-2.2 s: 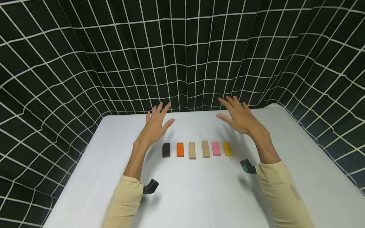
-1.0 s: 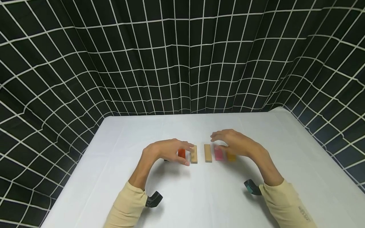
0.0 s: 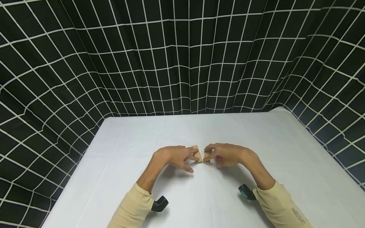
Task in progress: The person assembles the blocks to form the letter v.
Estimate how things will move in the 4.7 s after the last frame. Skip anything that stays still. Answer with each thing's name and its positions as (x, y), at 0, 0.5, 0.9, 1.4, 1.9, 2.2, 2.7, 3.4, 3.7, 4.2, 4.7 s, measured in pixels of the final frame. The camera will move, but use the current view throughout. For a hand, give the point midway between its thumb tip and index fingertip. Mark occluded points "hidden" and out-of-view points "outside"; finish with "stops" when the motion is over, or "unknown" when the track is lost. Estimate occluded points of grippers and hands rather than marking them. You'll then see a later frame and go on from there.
right hand: (215, 164) (214, 166) (216, 164) (216, 164) (216, 165) (216, 164) (215, 163) (215, 163) (215, 164) (215, 162) (220, 153)

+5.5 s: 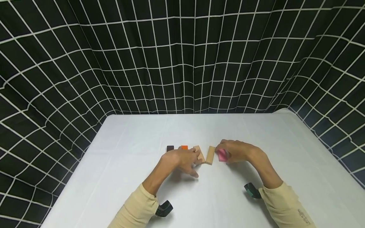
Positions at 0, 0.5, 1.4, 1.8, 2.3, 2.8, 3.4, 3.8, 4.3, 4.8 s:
pink block: (222, 155) (223, 154) (221, 138) (217, 139) (215, 141) stops
right hand: (224, 158) (224, 158) (222, 139) (218, 141) (216, 143) (218, 143) (215, 145) (215, 145) (215, 149) (213, 151)

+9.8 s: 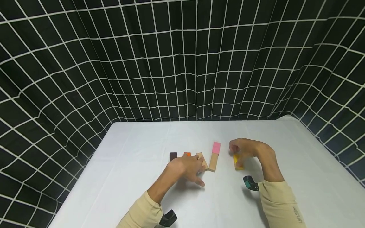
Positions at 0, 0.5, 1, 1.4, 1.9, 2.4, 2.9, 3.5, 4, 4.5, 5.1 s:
yellow block: (238, 161) (237, 161) (236, 160) (236, 160) (233, 154) (231, 148) (228, 143) (220, 135) (219, 136) stops
right hand: (238, 161) (239, 163) (239, 163) (240, 164) (236, 156) (232, 148) (227, 144) (221, 138) (219, 138) (225, 140) (223, 143)

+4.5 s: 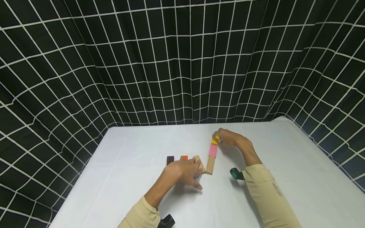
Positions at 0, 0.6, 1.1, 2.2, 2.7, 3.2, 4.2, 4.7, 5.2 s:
orange block: (184, 158) (184, 158) (184, 158) (184, 158) (184, 158) (184, 158) (183, 157) (189, 146) (193, 149)
left hand: (206, 181) (205, 182) (206, 180) (206, 181) (205, 177) (190, 157) (189, 159) (195, 148) (199, 150)
right hand: (221, 142) (219, 145) (218, 147) (222, 148) stops

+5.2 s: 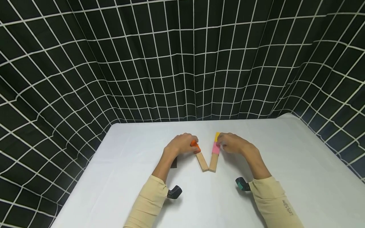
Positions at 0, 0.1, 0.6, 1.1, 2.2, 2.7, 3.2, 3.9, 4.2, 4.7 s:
black block: (174, 163) (174, 163) (174, 163) (174, 163) (174, 163) (174, 163) (174, 163) (174, 163) (176, 161) (181, 154)
left hand: (202, 148) (201, 147) (202, 149) (202, 149) (203, 150) (204, 148) (198, 146) (182, 162) (180, 164) (185, 155)

